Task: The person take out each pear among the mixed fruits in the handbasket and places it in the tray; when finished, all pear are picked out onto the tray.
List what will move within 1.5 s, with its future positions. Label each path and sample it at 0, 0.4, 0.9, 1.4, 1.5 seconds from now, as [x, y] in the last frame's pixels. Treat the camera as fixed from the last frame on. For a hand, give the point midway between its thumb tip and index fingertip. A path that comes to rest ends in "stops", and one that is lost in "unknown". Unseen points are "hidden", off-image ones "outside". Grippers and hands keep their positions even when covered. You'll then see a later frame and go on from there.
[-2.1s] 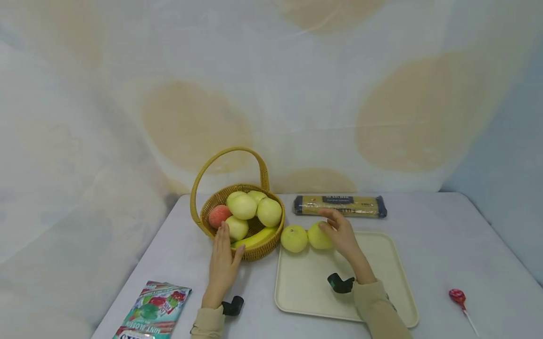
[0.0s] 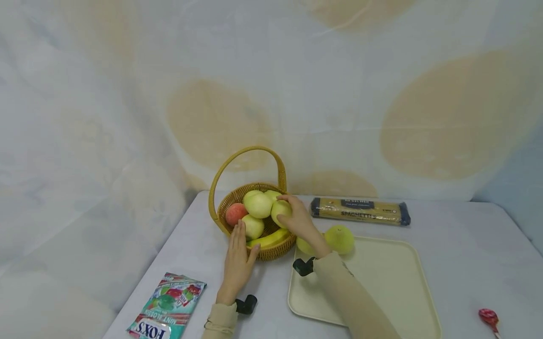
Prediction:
yellow-green pear: [282, 213] [271, 216] [271, 216] [277, 211] [280, 210]
right hand: [278, 207] [268, 213] [268, 212] [275, 205] [280, 204]

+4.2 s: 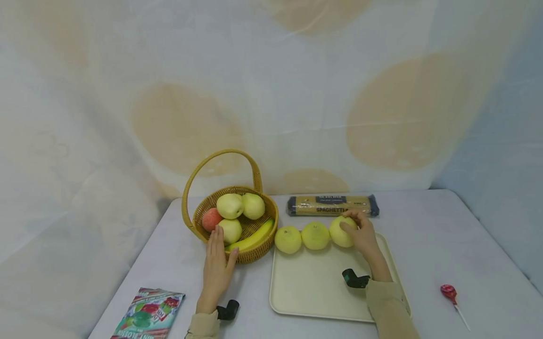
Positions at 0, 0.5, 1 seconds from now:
right hand: [344, 218] [348, 216] [354, 208]

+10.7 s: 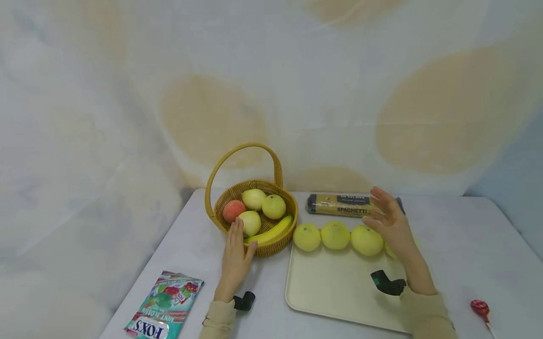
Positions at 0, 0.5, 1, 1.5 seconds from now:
right hand: [369, 202] [312, 197] [282, 191] [275, 189]

